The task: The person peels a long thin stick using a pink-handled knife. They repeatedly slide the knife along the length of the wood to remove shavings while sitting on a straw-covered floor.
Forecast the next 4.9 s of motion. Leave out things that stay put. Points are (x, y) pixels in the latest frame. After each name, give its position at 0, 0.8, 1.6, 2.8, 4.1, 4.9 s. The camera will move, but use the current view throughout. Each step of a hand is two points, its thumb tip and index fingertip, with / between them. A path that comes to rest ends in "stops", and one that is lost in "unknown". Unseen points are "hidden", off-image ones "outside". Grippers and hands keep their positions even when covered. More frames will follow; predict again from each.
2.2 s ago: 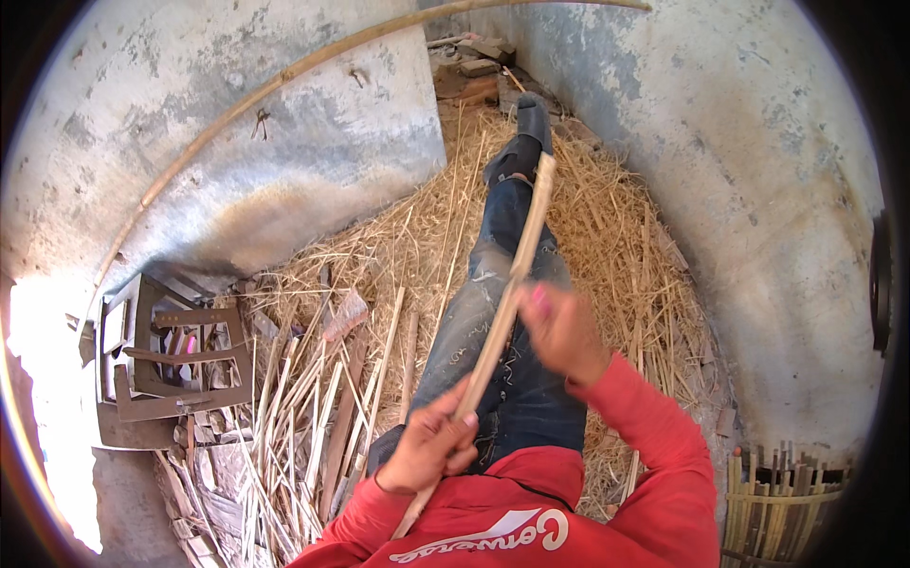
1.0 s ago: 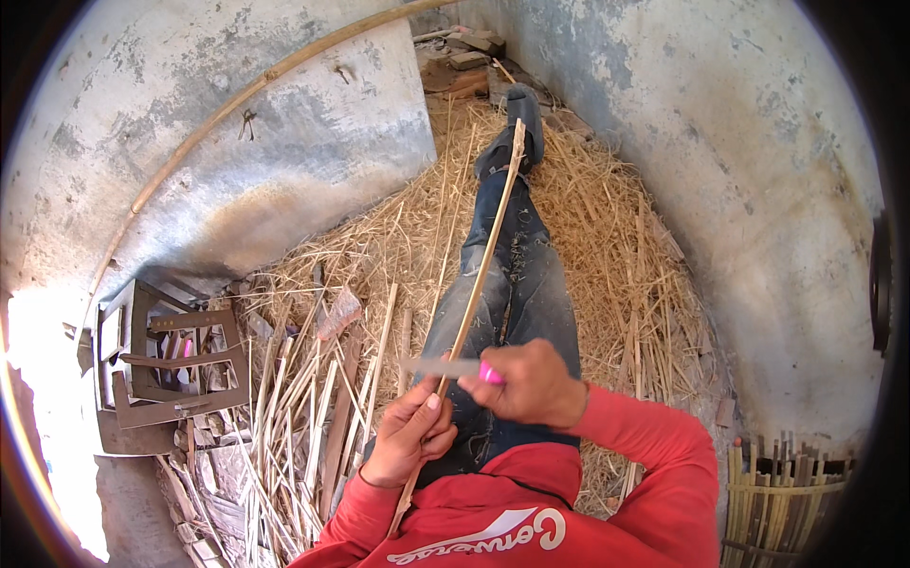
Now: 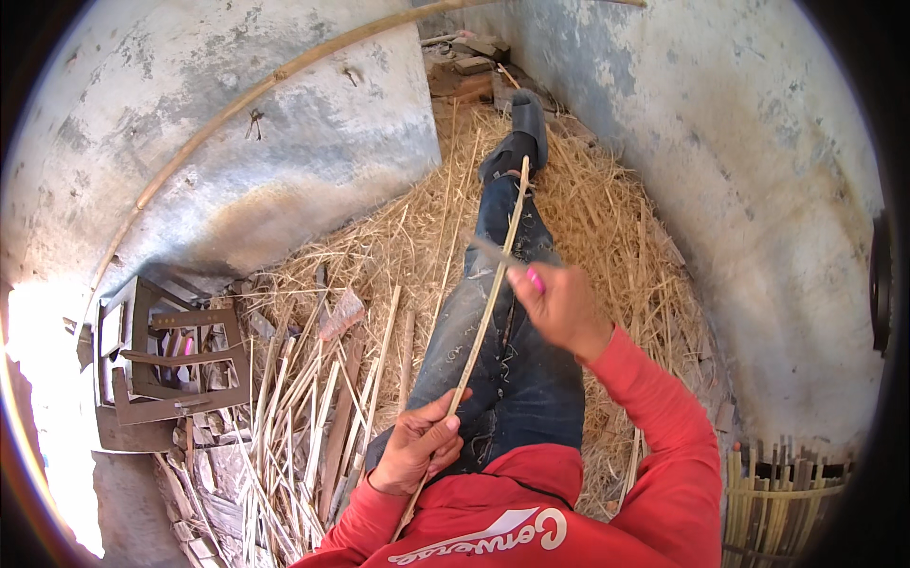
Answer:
long thin bamboo strip: (478, 344) (453, 335) (455, 332) (478, 337) (475, 335) (498, 344)
pink-handled knife: (520, 268) (459, 369) (485, 285) (535, 199) (527, 191) (563, 220)
left hand: (452, 417)/(468, 392) (425, 396)/(443, 365) (422, 398)/(439, 364) (437, 416)/(454, 379) (441, 417)/(454, 379) (456, 426)/(470, 388)
right hand: (507, 281)/(534, 301) (453, 384)/(488, 371) (476, 298)/(509, 305) (544, 196)/(547, 218) (535, 187)/(549, 218) (570, 217)/(585, 257)

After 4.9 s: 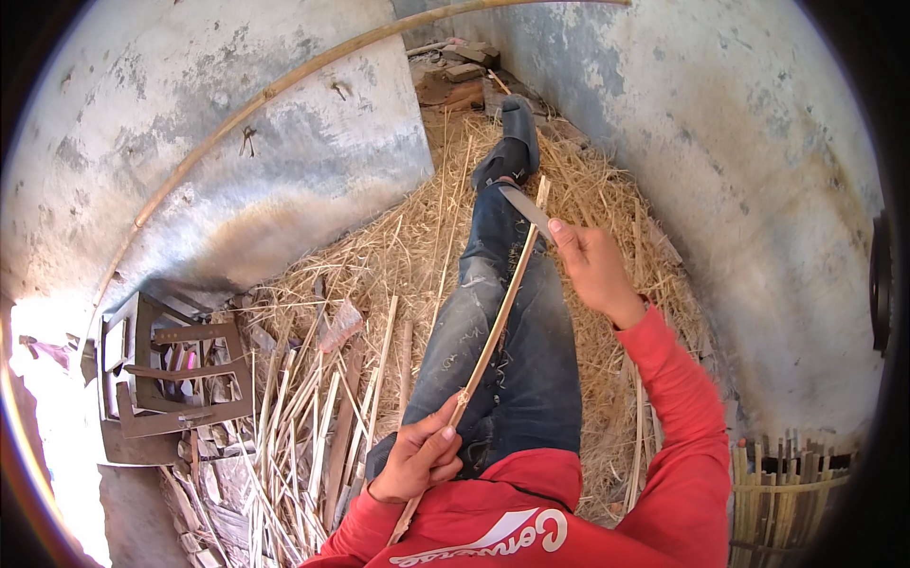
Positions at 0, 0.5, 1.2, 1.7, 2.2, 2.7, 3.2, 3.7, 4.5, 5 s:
long thin bamboo strip: (488, 352) (484, 357) (466, 351) (400, 351) (454, 343) (447, 341) (448, 341) (459, 339) (458, 342) (446, 343)
pink-handled knife: (547, 227) (543, 244) (550, 214) (519, 285) (524, 206) (478, 249) (469, 254) (494, 227) (487, 216) (471, 247)
left hand: (449, 433)/(462, 396) (444, 436)/(458, 400) (440, 423)/(449, 387) (399, 384)/(398, 354) (431, 411)/(439, 373) stops
right hand: (554, 224)/(572, 262) (555, 238)/(571, 277) (524, 233)/(530, 244) (497, 310)/(521, 312) (530, 207)/(539, 234) (487, 244)/(498, 271) (477, 249)/(490, 272) (502, 220)/(516, 251) (486, 223)/(498, 249) (480, 241)/(491, 266)

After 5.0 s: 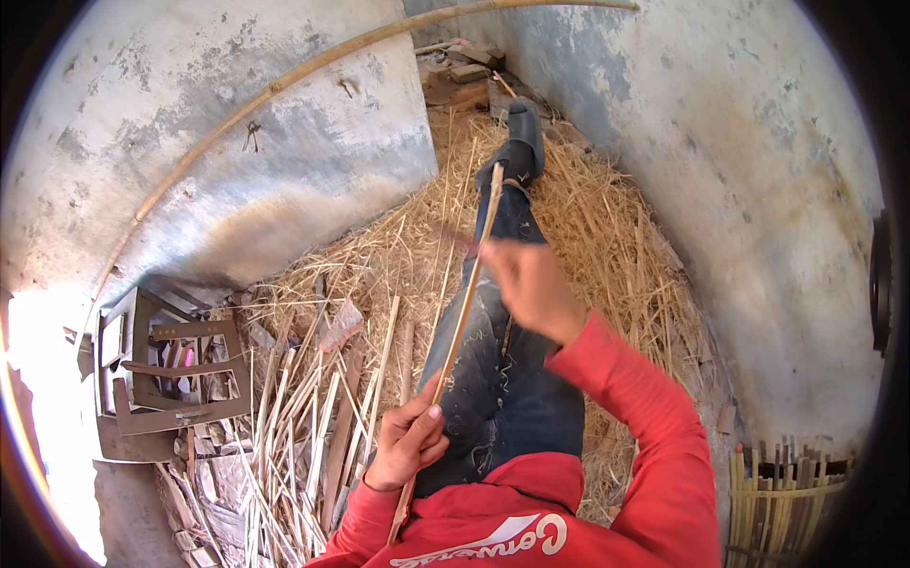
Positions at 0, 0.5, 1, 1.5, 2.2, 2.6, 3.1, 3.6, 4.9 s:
long thin bamboo strip: (455, 345) (454, 348) (457, 348) (459, 346) (481, 342) (477, 345) (473, 344) (555, 392) (577, 326)
pink-handled knife: (483, 248) (480, 287) (483, 262) (496, 224) (523, 245) (601, 208) (539, 270) (635, 325) (637, 285)
left hand: (436, 409)/(446, 374) (434, 408)/(445, 374) (438, 407)/(447, 372) (441, 412)/(450, 376) (445, 416)/(460, 376) (445, 423)/(459, 383) (446, 422)/(453, 383) (501, 463)/(519, 443) (489, 385)/(498, 377)
right hand: (493, 243)/(502, 269) (485, 282)/(494, 300) (494, 246)/(501, 271) (489, 245)/(500, 272) (498, 258)/(495, 260) (564, 216)/(561, 223) (519, 293)/(524, 299) (597, 335)/(592, 350) (612, 292)/(609, 319)

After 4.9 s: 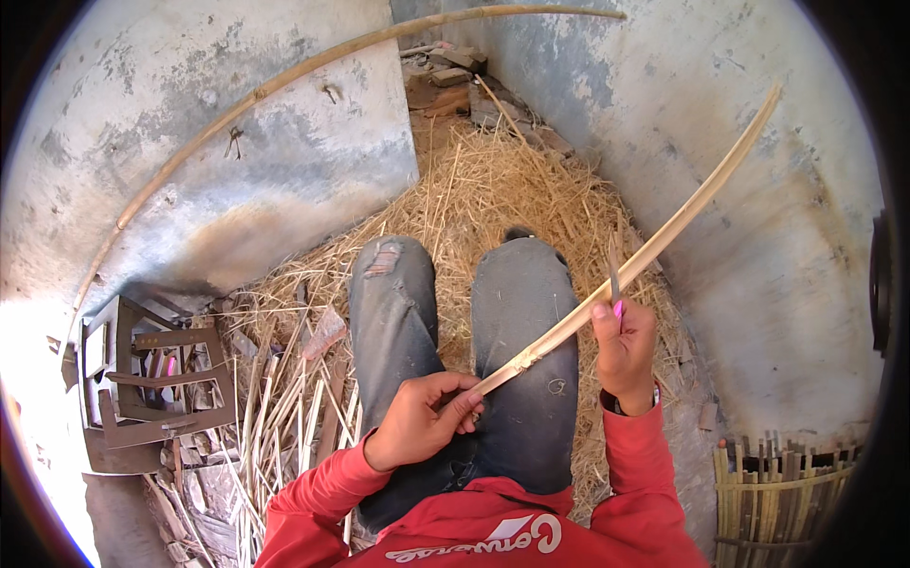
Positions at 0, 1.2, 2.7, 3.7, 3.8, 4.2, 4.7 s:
long thin bamboo strip: (557, 335) (490, 320) (494, 328) (499, 335) stops
pink-handled knife: (616, 295) (523, 297) (629, 191) (520, 327) (520, 329) (535, 315) (541, 303)
left hand: (473, 394)/(482, 385) (464, 365)/(464, 361) (413, 437)/(418, 418) (469, 364)/(475, 390) (468, 363)/(473, 391) (461, 377)/(462, 406) (460, 393)/(460, 418)
right hand: (592, 303)/(589, 327) (524, 293)/(548, 302) (630, 191)/(634, 214) (517, 341)/(537, 343) (517, 341)/(536, 342) (525, 328)/(541, 337) (538, 307)/(553, 319)

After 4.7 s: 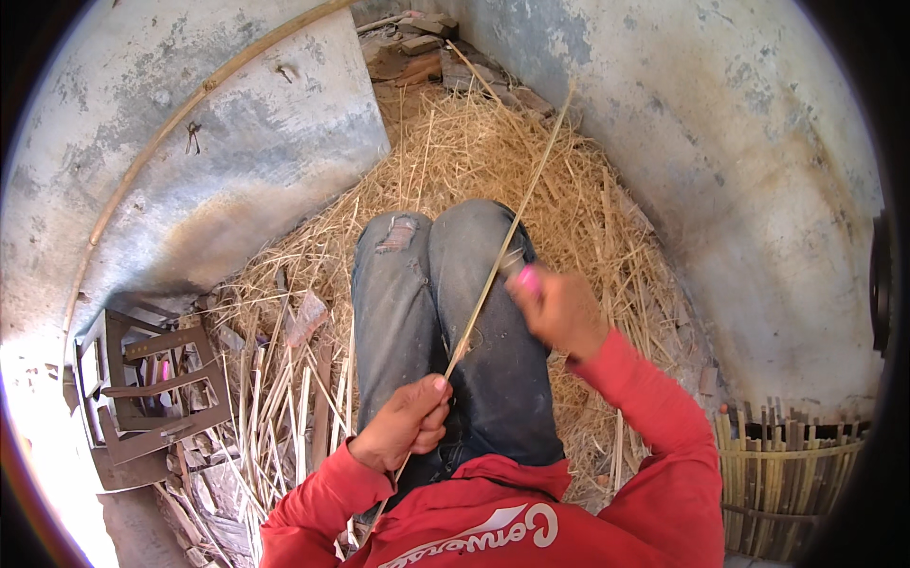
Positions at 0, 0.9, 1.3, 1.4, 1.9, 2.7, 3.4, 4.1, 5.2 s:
long thin bamboo strip: (473, 318) (466, 329) (469, 314) (468, 315) (476, 308) (478, 308) (460, 312) (461, 296) (454, 294)
pink-handled knife: (523, 274) (574, 148) (528, 225) (530, 235) (577, 174) (492, 326) (580, 144) (572, 155) (560, 157)
left hand: (438, 379)/(439, 405) (384, 447)/(388, 471) (380, 448)/(383, 471) (377, 448)/(379, 472) (391, 430)/(391, 456) (440, 371)/(442, 397) (379, 433)/(382, 458) (359, 440)/(363, 464) (356, 427)/(357, 455)
right hand: (519, 279)/(538, 290) (570, 160)/(584, 183) (531, 227)/(550, 243) (546, 221)/(562, 234) (579, 184)/(586, 206) (492, 340)/(519, 342) (587, 151)/(592, 165) (572, 164)/(586, 178) (573, 153)/(569, 177)

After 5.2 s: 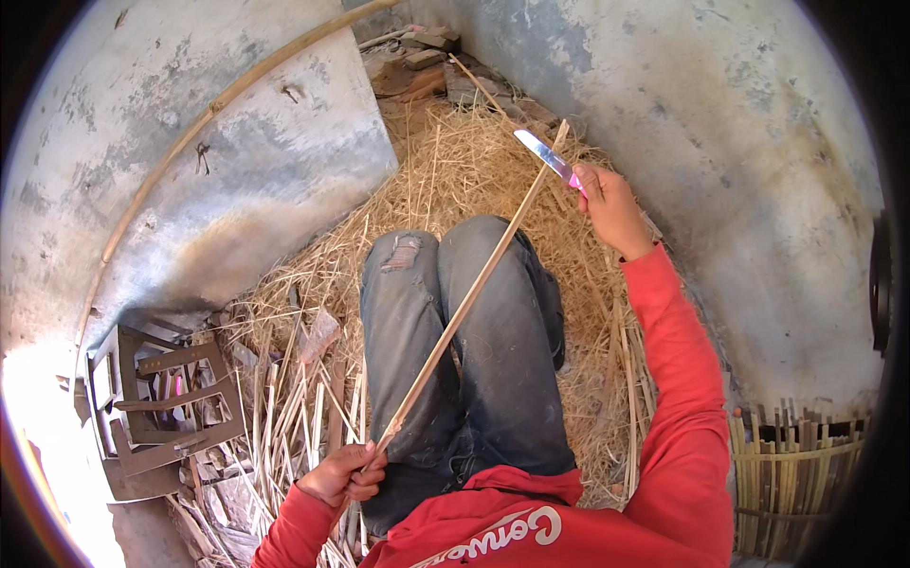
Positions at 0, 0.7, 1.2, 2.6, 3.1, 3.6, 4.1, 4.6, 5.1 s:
long thin bamboo strip: (464, 310) (465, 309) (460, 309) (461, 311) (465, 309) (467, 313) (466, 317) (478, 297) (480, 302)
pink-handled knife: (563, 170) (555, 169) (515, 210) (512, 246) (512, 247) (537, 201) (520, 210) (506, 262) (519, 258)
left hand: (369, 442)/(370, 469) (371, 441)/(374, 467) (371, 434)/(374, 459) (394, 402)/(398, 431) (406, 378)/(411, 411) (413, 374)/(421, 406) (419, 369)/(425, 404) (440, 336)/(448, 370) (451, 328)/(460, 362)
right hand: (576, 165)/(573, 189) (557, 157)/(570, 199) (526, 200)/(542, 236) (524, 236)/(535, 262) (521, 240)/(533, 266) (542, 197)/(555, 234) (524, 206)/(530, 233) (512, 251)/(520, 275) (530, 254)/(532, 274)

